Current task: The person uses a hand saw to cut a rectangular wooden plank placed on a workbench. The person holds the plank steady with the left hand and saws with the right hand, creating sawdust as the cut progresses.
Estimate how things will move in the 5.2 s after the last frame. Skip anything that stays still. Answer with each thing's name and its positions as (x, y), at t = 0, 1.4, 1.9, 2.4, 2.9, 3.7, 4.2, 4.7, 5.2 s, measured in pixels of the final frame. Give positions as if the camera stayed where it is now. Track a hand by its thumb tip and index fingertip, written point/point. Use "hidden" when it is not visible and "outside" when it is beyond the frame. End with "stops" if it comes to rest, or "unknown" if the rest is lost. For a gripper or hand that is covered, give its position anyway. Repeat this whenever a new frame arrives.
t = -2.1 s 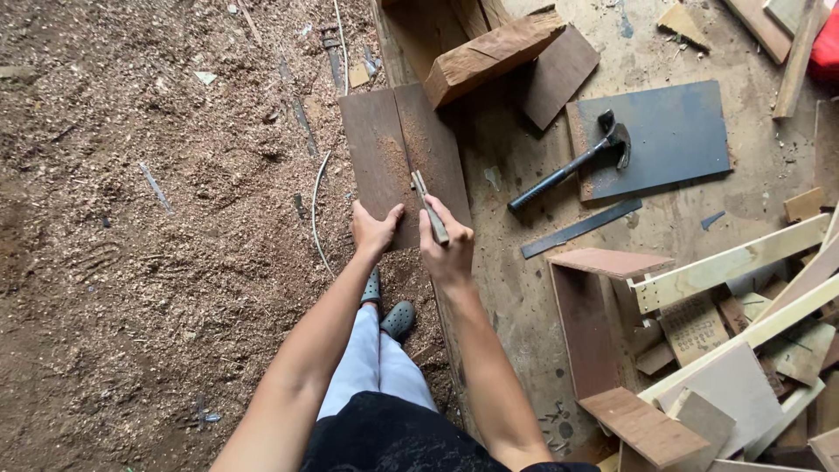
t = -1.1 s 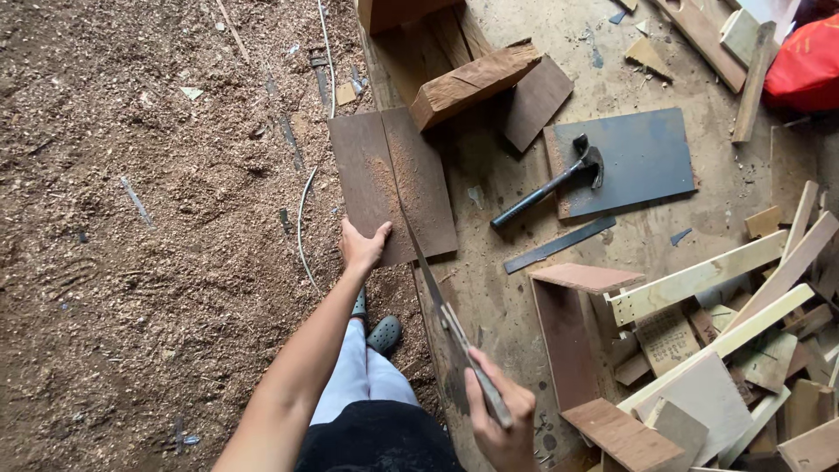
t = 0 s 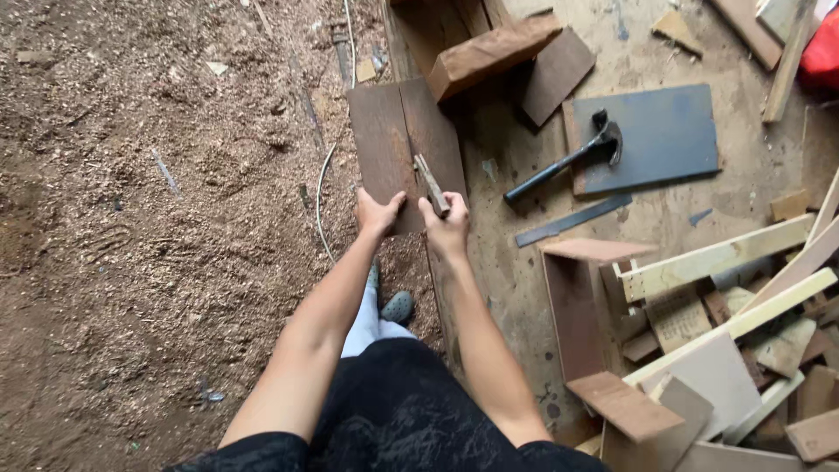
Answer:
hand saw with wooden handle: (425, 177) (442, 300) (427, 226) (424, 213) (442, 278) (438, 266) (424, 206) (433, 238) (447, 321)
left hand: (404, 198)/(369, 190) (397, 179)/(362, 176) (399, 193)/(362, 176) (398, 193)/(360, 179) (401, 193)/(365, 180) stops
right hand: (421, 199)/(434, 200) (447, 361)/(451, 381) (430, 269)/(432, 286) (426, 261)/(429, 277) (450, 341)/(452, 358) (449, 323)/(454, 344) (425, 248)/(428, 264) (438, 283)/(442, 297) (455, 378)/(459, 390)

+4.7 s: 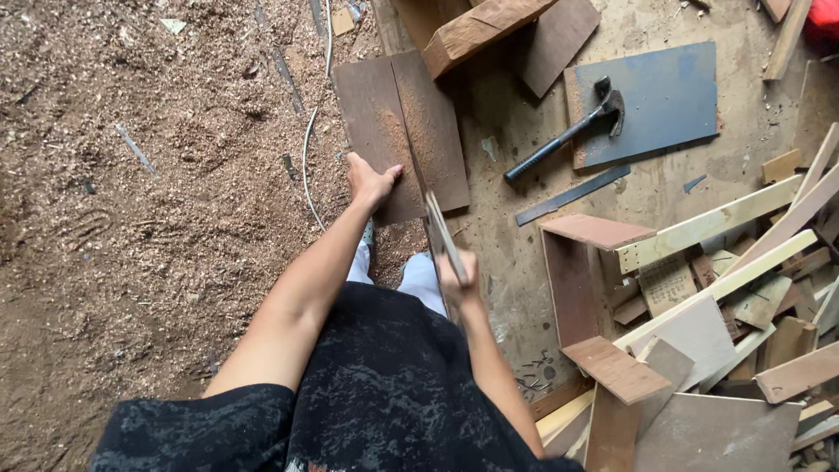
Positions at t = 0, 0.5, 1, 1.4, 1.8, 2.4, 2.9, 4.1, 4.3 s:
hand saw with wooden handle: (434, 214) (450, 296) (429, 173) (420, 163) (441, 252) (451, 282) (446, 274) (453, 280) (440, 229)
right hand: (441, 259)/(444, 273) (460, 350)/(463, 360) (425, 207)/(432, 216) (416, 194)/(421, 210) (455, 319)/(457, 335) (463, 339)/(463, 348) (453, 332)/(454, 349) (466, 353)/(467, 370) (450, 281)/(449, 294)

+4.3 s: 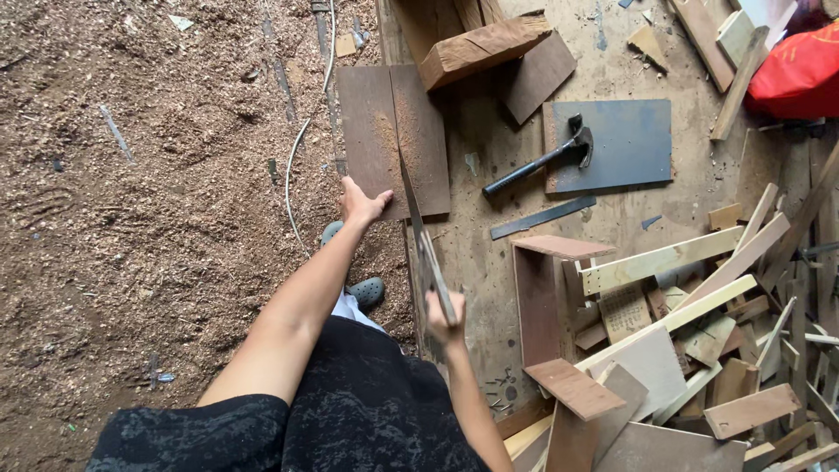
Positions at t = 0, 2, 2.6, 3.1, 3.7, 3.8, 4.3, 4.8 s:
hand saw with wooden handle: (423, 243) (360, 153) (398, 197) (432, 281) (429, 281) (435, 305) (425, 300) (418, 234)
left hand: (390, 196)/(353, 185) (327, 161)/(328, 156) (379, 214)/(345, 205) (384, 206)/(349, 194) stops
right hand: (430, 293)/(428, 306) (350, 185)/(352, 198) (393, 224)/(398, 233) (439, 335)/(440, 350) (435, 341)/(435, 355) (442, 359)/(443, 373) (434, 364)/(432, 377) (421, 279)/(421, 298)

